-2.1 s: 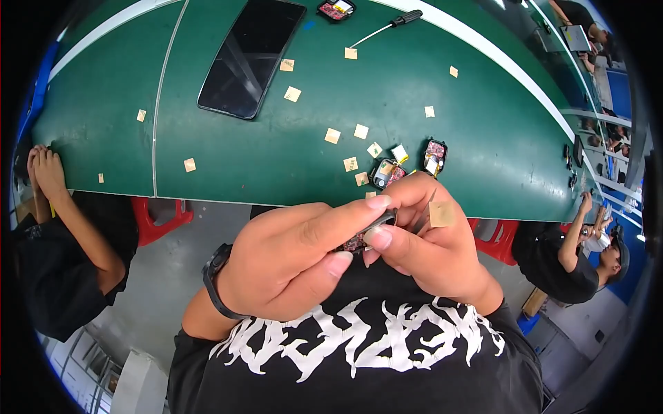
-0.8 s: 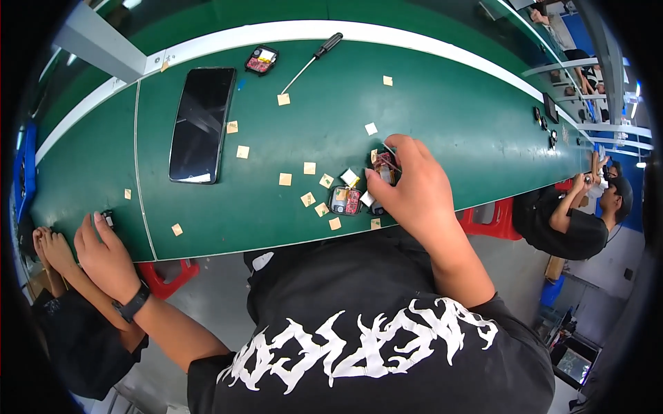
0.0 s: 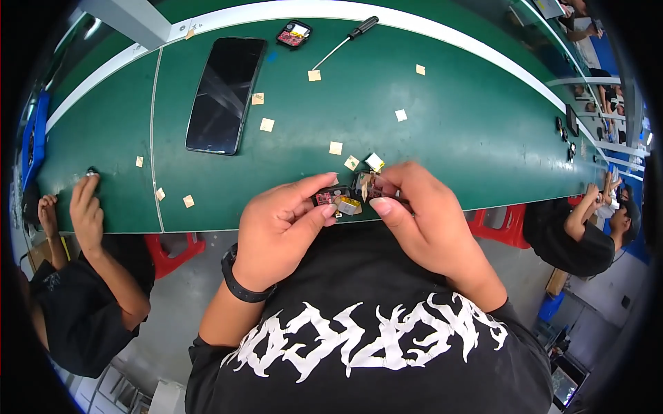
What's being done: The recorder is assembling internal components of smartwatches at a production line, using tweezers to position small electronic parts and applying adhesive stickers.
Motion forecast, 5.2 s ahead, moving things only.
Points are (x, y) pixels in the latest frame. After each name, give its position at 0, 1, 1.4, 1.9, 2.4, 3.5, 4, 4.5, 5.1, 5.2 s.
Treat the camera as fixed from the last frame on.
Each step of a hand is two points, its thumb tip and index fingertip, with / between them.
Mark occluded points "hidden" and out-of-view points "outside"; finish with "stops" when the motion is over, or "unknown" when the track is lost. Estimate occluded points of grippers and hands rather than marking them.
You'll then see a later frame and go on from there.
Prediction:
metal tweezers: (385, 194) (363, 217) (362, 194) (353, 191) (351, 181) (362, 205) (368, 195) (369, 173) (432, 184) (431, 186)
open black smartwatch case: (336, 199) (326, 190) (321, 189) (319, 187) (311, 185) (302, 192) (300, 193) (302, 209) (266, 205) (261, 205)
left hand: (324, 209)/(331, 180) (313, 197)/(324, 170) (313, 199)/(321, 169) (315, 202)/(320, 172) (307, 189)/(314, 159) (314, 196)/(313, 179) (315, 199)/(314, 179) (311, 219)/(316, 196) (282, 203)/(274, 184) (276, 203)/(267, 184)
right hand: (370, 209)/(383, 191) (348, 218)/(349, 200) (372, 207)/(370, 194) (363, 201)/(363, 191) (356, 199)/(360, 188) (343, 201)/(340, 187) (337, 197)/(334, 188) (329, 203)/(346, 191) (411, 211)/(423, 166) (410, 212)/(421, 168)

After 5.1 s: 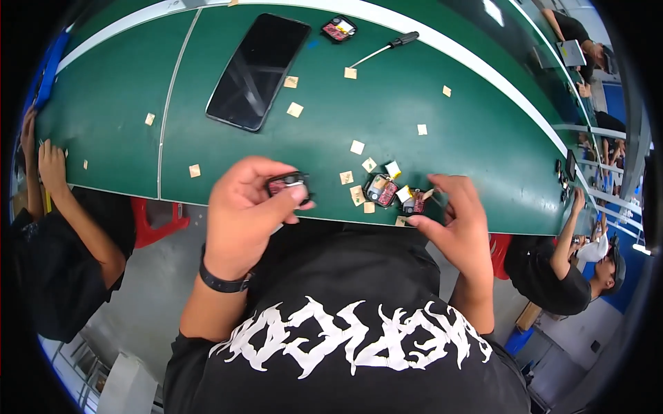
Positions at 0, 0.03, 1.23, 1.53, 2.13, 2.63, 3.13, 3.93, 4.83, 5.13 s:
metal tweezers: (439, 200) (438, 201) (394, 202) (419, 218) (374, 216) (374, 230) (415, 225) (394, 239) (399, 215) (420, 206)
open black smartwatch case: (288, 187) (282, 186) (114, 127) hidden hidden hidden hidden hidden hidden hidden
open black smartwatch case: (415, 203) (415, 203) (375, 191) (359, 202) (371, 213) (355, 219) (358, 220) (369, 218) (371, 228) (381, 219)
left hand: (297, 190)/(292, 169) (291, 188)/(285, 168) (383, 212)/(381, 161) (358, 212)/(366, 184) (351, 225)/(368, 188) (352, 233)/(368, 198) (348, 230)/(370, 193) (354, 225)/(380, 197) (353, 244)/(385, 193) (361, 241)/(376, 193)
right hand: (414, 221)/(433, 181) (413, 223)/(431, 182) (394, 202)/(391, 198) (403, 218)/(413, 220) (392, 229)/(393, 221) (377, 242)/(385, 234) (376, 231)/(384, 235) (375, 233)/(382, 226) (371, 231)/(386, 222) (392, 216)/(395, 212)

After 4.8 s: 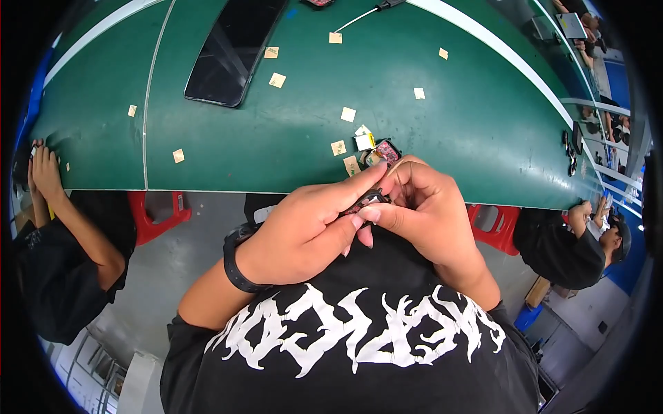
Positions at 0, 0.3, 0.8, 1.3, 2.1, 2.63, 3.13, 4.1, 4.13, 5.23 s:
metal tweezers: (399, 186) (421, 175) (421, 200) (408, 172) (409, 173) (404, 154) (410, 182) (366, 169) (366, 169) (383, 173)
open black smartwatch case: (367, 202) (376, 191) (377, 199) (286, 134) (96, 134) hidden hidden hidden hidden hidden
open black smartwatch case: (382, 155) (382, 155) (382, 155) (382, 155) (371, 162) (355, 158) (341, 153) (345, 158) stops
left hand: (350, 221)/(381, 163) (358, 217)/(372, 164) (349, 209)/(371, 168) (260, 143)/(269, 118) (243, 135)/(232, 100) (351, 171)/(360, 139) (343, 166)/(345, 131) (335, 169)/(351, 138) (335, 169)/(351, 138) (337, 170)/(351, 147)
right hand: (370, 206)/(385, 195) (390, 187)/(395, 183) (380, 212)/(395, 194) (395, 178)/(410, 161) (388, 181)/(389, 156) (389, 171)/(390, 158) (385, 185)/(411, 192) (382, 189)/(383, 176) (381, 187)/(383, 174) (360, 174)/(360, 171)

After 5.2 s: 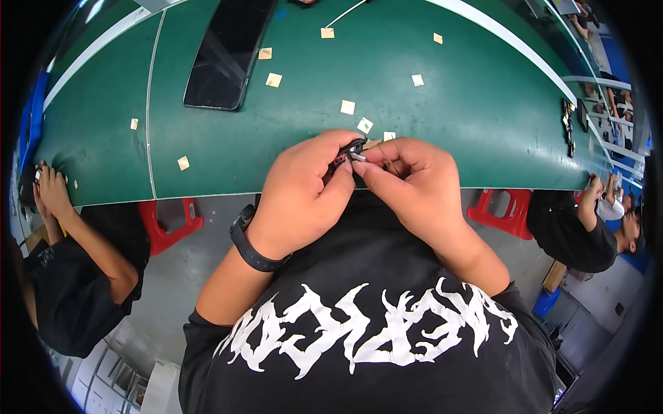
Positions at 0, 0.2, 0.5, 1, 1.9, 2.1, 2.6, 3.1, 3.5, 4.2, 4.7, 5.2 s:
metal tweezers: (387, 164) (390, 158) (403, 145) (399, 147) (432, 157) hidden hidden hidden (409, 113) (461, 144) (495, 170) (472, 181)
open black smartwatch case: (349, 153) (348, 155) (346, 160) (350, 165) (192, 150) (107, 172) (96, 157) (96, 157) hidden hidden hidden hidden
open black smartwatch case: hidden hidden hidden hidden hidden hidden hidden hidden hidden (416, 85) (419, 59) (379, 128)
open black smartwatch case: hidden hidden hidden hidden hidden hidden hidden hidden (468, 89) (432, 75) stops
open black smartwatch case: hidden hidden hidden hidden hidden hidden (560, 109) (538, 101) (403, 124) (384, 130) (367, 136) (367, 136)
left hand: (341, 164)/(353, 140) (343, 168)/(355, 140) (345, 174)/(356, 142) (349, 183)/(358, 142) (173, 168)/(172, 153) (103, 184)/(105, 174) (99, 192)/(98, 186) (109, 195)/(107, 193) (110, 194)/(109, 186) (404, 115)/(408, 75) (409, 76)/(412, 27) (360, 123)/(371, 87)
right hand: (364, 166)/(365, 163) (362, 161)/(360, 161) (361, 157)/(372, 163) (361, 161)/(373, 164) (433, 151)/(423, 161) (544, 127)/(542, 120) (569, 116)/(570, 111) (543, 101)/(542, 88) (426, 103)/(422, 78) (486, 134)/(485, 122) (480, 153)/(478, 164) (441, 177)/(463, 189)

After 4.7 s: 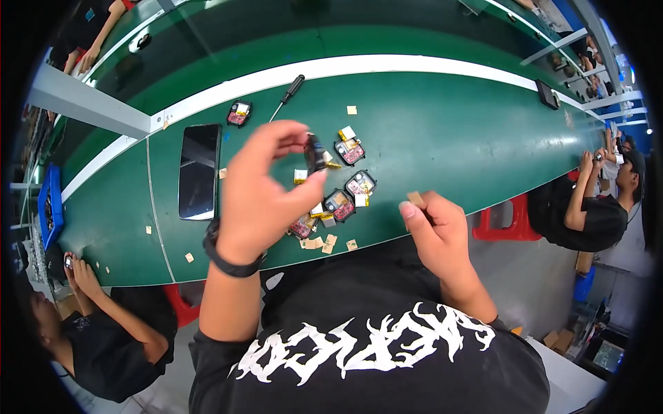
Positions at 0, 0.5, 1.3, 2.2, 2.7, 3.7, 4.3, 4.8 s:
metal tweezers: (425, 213) (388, 236) (367, 252) (350, 247) (349, 254) (349, 262) (378, 263) (373, 263)
open black smartwatch case: (314, 155) (292, 223) (336, 264) (324, 244) (325, 249) (324, 260) (315, 260) (315, 255)
left hand: (310, 173)/(301, 131) (276, 225)/(282, 194) (335, 272)/(340, 250) (324, 253)/(319, 236) (321, 256)/(320, 240) (315, 267)/(318, 250) (318, 266)/(310, 250) (316, 261)/(311, 248)
right hand: (403, 205)/(409, 212) (354, 243)/(386, 243) (356, 260)/(353, 256) (366, 256)/(372, 253) (366, 264)/(369, 256) (367, 268)/(365, 258) (342, 262)/(344, 239) (342, 260)/(344, 255)

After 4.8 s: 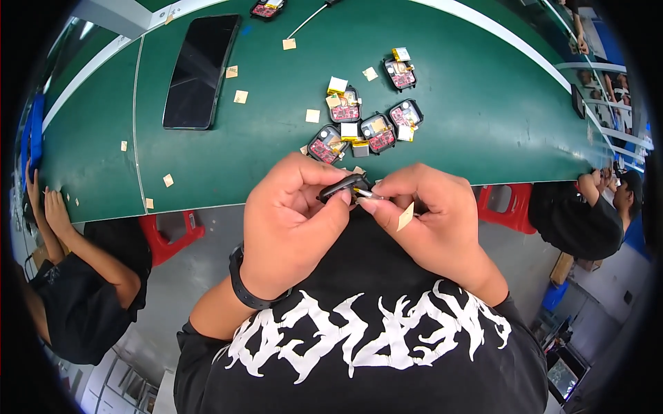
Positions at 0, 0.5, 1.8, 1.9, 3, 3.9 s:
metal tweezers: (416, 211) (417, 212) (420, 195) (424, 190) (422, 200) (480, 188)
open black smartwatch case: (344, 188) (351, 184) (347, 184) (347, 184) (352, 211) (472, 135)
left hand: (344, 197)/(342, 178) (348, 197)/(350, 176) (347, 206)/(347, 179) (347, 207)/(347, 180) (335, 237)/(357, 185) (295, 167)/(300, 139)
right hand: (376, 202)/(381, 195) (375, 202)/(381, 192) (366, 196)/(374, 187) (366, 197)/(374, 187) (373, 210)/(374, 191) (481, 144)/(481, 144)

